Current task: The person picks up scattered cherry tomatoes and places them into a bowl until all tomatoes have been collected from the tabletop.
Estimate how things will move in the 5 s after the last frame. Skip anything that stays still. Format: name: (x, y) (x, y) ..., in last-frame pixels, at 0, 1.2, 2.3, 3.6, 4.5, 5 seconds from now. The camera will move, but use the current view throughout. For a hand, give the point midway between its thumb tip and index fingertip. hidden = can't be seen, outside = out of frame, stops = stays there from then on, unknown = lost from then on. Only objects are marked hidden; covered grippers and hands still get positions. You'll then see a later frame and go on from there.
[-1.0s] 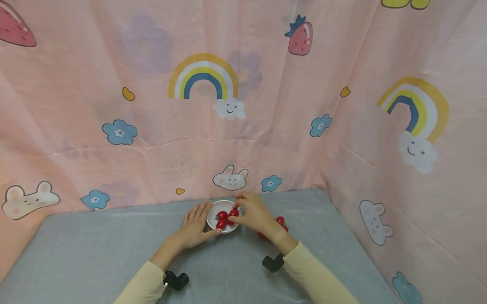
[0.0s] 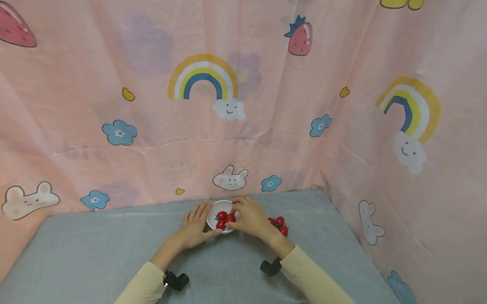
red cherry tomato: (272, 221) (272, 221) (272, 221) (269, 221) (267, 218) (259, 214)
right hand: (236, 220) (244, 215) (273, 219) (275, 222) (273, 219) (266, 214)

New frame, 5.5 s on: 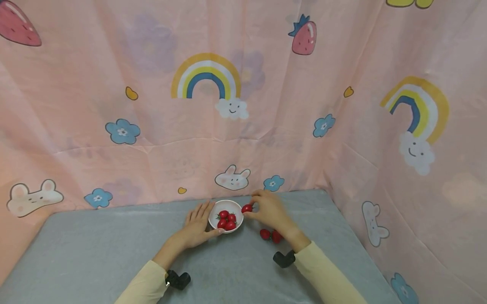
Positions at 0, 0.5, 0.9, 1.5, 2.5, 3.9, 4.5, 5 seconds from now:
red cherry tomato: (247, 209) (240, 209) (237, 211) (231, 211) (227, 214) stops
right hand: (254, 210) (246, 211) (244, 212) (237, 212) (246, 213) (271, 233) stops

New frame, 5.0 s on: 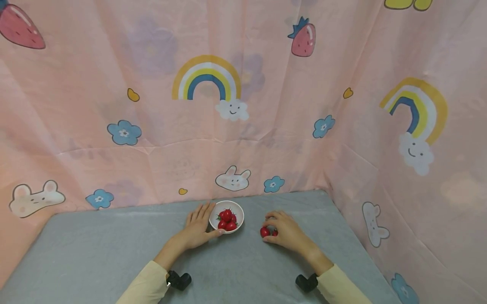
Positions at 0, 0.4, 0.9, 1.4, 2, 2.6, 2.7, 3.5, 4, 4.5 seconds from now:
red cherry tomato: (265, 232) (263, 228) (253, 219) (245, 213) (241, 211) (239, 211) (237, 216) stops
right hand: (269, 232) (267, 228) (258, 220) (250, 214) (246, 212) (244, 212) (244, 212) (251, 210) (263, 218) (274, 227)

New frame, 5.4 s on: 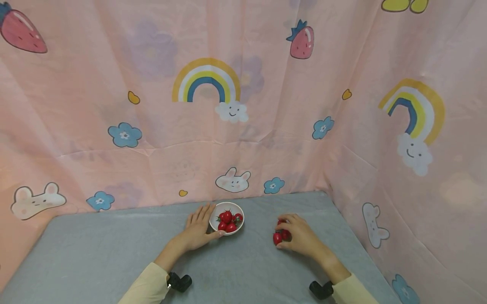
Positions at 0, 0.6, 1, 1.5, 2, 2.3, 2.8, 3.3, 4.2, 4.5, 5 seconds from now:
red cherry tomato: (278, 238) (277, 238) (273, 234) (260, 223) (248, 215) (238, 213) (227, 213) (222, 214) (216, 221) stops
right hand: (282, 237) (282, 238) (277, 235) (265, 224) (253, 216) (244, 214) (233, 213) (228, 214) (226, 213) (233, 212) (254, 211)

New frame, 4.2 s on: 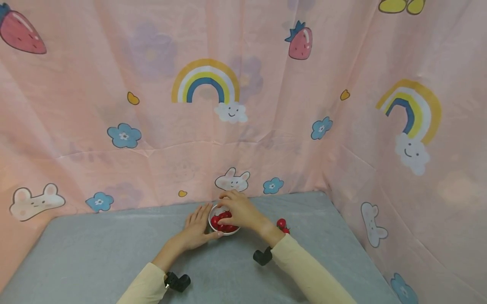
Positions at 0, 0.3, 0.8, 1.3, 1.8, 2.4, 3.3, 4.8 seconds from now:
red cherry tomato: (282, 224) (282, 224) (282, 224) (282, 224) (282, 224) (282, 223) (284, 223) (272, 215)
right hand: (225, 213) (232, 212) (253, 211) (275, 215) (284, 220) (287, 224) (285, 224) (276, 216)

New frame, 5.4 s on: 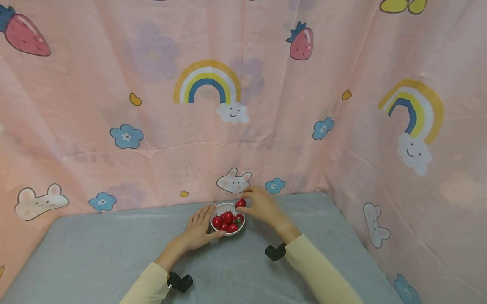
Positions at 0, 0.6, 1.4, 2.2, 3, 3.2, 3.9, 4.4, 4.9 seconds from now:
red cherry tomato: (241, 204) (225, 202) (222, 210) stops
red cherry tomato: (291, 236) (291, 236) (291, 236) (291, 236) (295, 234) (293, 232) (259, 211) (241, 206) (237, 208)
right hand: (245, 205) (230, 201) (254, 205) (290, 224) (297, 234) (295, 233) (263, 212) (245, 206) (240, 204)

